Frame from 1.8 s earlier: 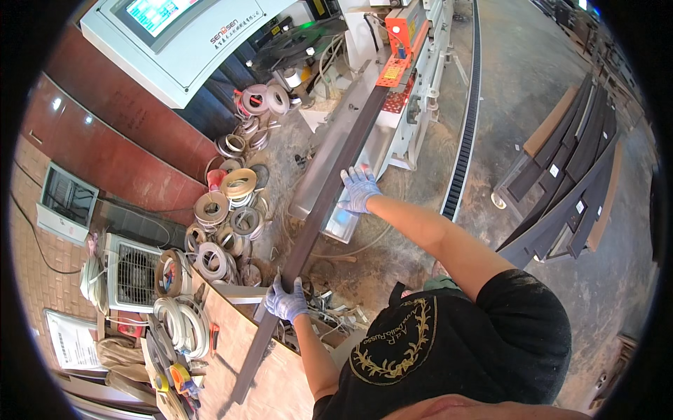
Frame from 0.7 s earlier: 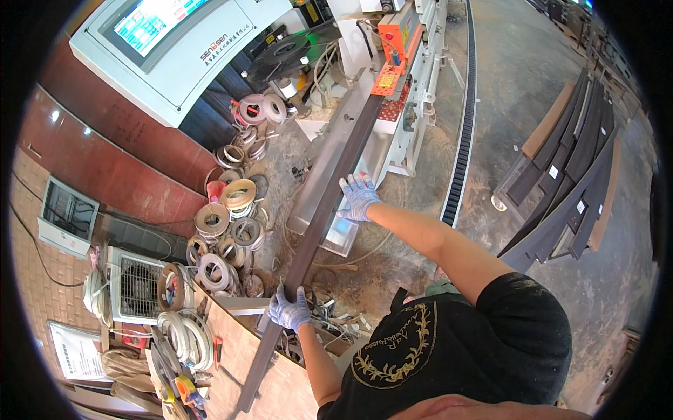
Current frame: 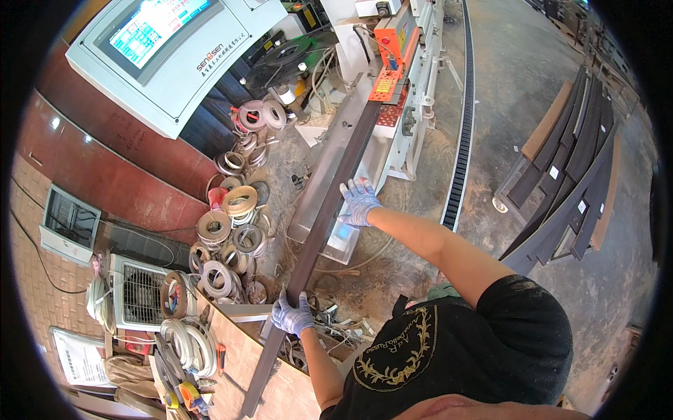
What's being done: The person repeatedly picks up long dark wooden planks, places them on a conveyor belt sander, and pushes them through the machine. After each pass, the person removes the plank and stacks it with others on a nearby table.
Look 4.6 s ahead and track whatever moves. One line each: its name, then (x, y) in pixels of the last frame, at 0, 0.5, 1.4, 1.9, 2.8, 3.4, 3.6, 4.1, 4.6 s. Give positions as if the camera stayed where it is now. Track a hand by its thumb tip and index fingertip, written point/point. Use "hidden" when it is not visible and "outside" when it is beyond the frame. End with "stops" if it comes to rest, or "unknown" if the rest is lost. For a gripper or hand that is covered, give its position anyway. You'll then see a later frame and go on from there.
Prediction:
narrow dark wooden plank: (323, 227) (323, 225) (325, 222) (325, 220) (377, 125) stops
narrow dark wooden plank: (576, 198) (576, 198) (576, 198) (576, 198) (576, 198) (577, 206) (585, 205) (582, 216) (568, 238)
left hand: (305, 296)/(284, 293) (306, 295)/(285, 291) (306, 293)/(285, 290) (305, 292)/(285, 289) (401, 299)/(394, 284) (444, 288)/(440, 279) (464, 282)/(463, 274) (369, 288)/(371, 281) (338, 302)/(348, 300)

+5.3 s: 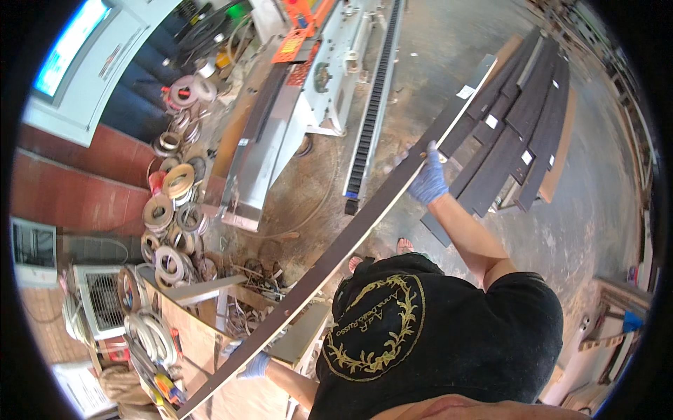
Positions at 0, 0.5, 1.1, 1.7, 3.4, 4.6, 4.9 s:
narrow dark wooden plank: (347, 241) (250, 294) (216, 284) (208, 258) (214, 232) (222, 215) (225, 211)
left hand: (232, 377)/(221, 356) (227, 381)/(234, 366) (238, 317)/(217, 313) (227, 281)/(215, 274) (228, 257)/(217, 250) stops
right hand: (433, 142)/(411, 147) (270, 225)/(272, 229) (275, 244)/(273, 247) (323, 223)/(321, 226) (349, 190)/(353, 171) stops

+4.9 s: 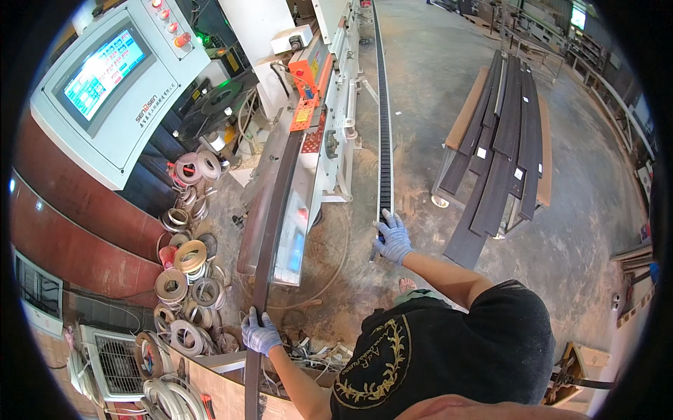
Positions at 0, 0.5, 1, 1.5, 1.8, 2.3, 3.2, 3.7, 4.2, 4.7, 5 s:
narrow dark wooden plank: (265, 268) (263, 271) (263, 272) (264, 270) (264, 270) (268, 257) (289, 197) stops
long dark wooden plank: hidden hidden hidden hidden hidden hidden (500, 197) (494, 200) (489, 215) (489, 215) hidden
left hand: (266, 316)/(253, 311) (267, 312)/(254, 307) (267, 312)/(254, 306) (267, 311)/(255, 305) (267, 310)/(254, 304) (270, 288)/(257, 283) (360, 298)/(350, 288) (402, 299)/(399, 287) (405, 298)/(400, 288) (410, 293)/(406, 283) (436, 270)/(434, 261)
right hand: (374, 241)/(376, 223) (376, 241)/(376, 223) (377, 240)/(377, 223) (377, 240)/(378, 223) (376, 240)/(378, 223) (377, 240)/(378, 223) (486, 231)/(487, 243) (487, 231)/(486, 240) (485, 263)/(483, 268) (524, 220)/(521, 224) (508, 229)/(505, 231)

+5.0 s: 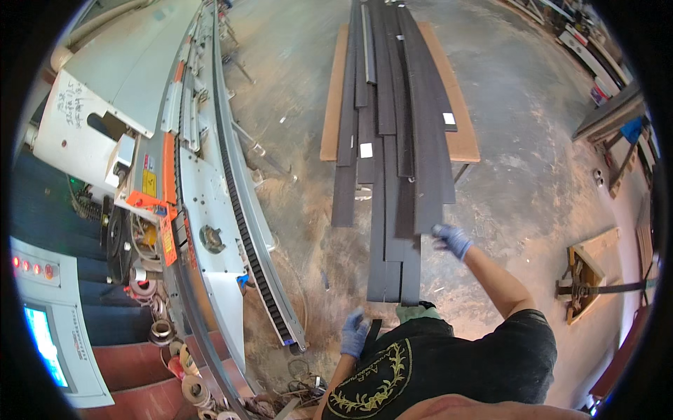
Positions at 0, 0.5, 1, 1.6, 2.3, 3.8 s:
wide dark plank with white label: (426, 126) (372, 210) outside outside outside outside
left hand: (368, 320)/(363, 310) (290, 347)/(302, 340) outside outside outside outside
right hand: (435, 229)/(433, 230) (344, 280)/(344, 279) (352, 276)/(346, 279) (344, 229)/(338, 236) outside/(282, 418) (308, 339)/(306, 337)

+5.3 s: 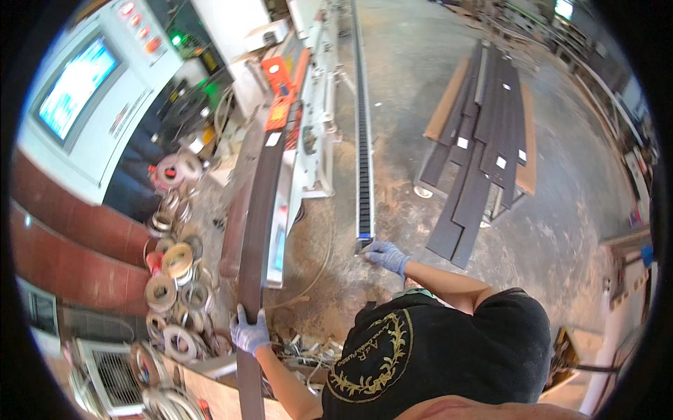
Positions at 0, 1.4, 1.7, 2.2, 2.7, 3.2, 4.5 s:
wide dark plank with white label: (251, 268) (245, 274) (246, 272) (245, 268) (245, 266) (244, 262) (268, 231)
right hand: (365, 255)/(362, 253) (272, 261)/(266, 232) (274, 261)/(267, 233) (275, 261)/(267, 231) (275, 261)/(267, 229) (275, 260)/(267, 229) (301, 256)/(294, 234)

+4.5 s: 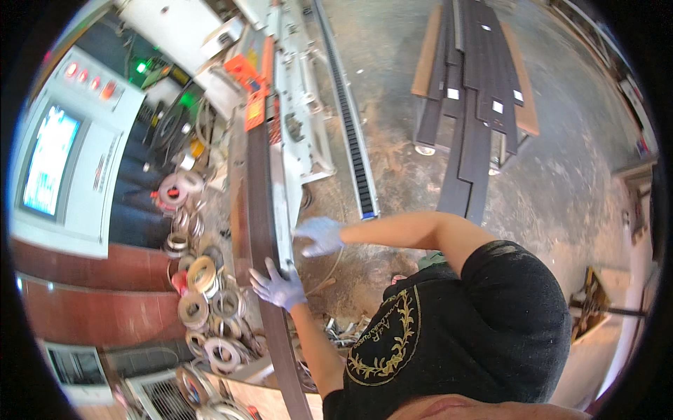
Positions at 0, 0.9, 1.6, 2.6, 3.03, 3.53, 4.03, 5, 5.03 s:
long dark wooden plank: (481, 147) (484, 104) (487, 113) (493, 112) (477, 124) (395, 243) (362, 313) (291, 333) (289, 335)
left hand: (293, 265)/(270, 259) (384, 307)/(368, 302) (388, 274)/(377, 268) (402, 261)/(393, 254) (427, 256)/(417, 245) (339, 320)/(338, 308) (335, 333)/(335, 316) (305, 391)/(291, 402) (303, 386)/(288, 397)
right hand: (310, 249)/(298, 229) (471, 123)/(488, 119) (474, 196)/(480, 193) (469, 197)/(480, 188) (454, 183)/(450, 188) (415, 184)/(408, 191) (419, 185)/(411, 192) (305, 313)/(307, 315) (305, 318)/(306, 319)

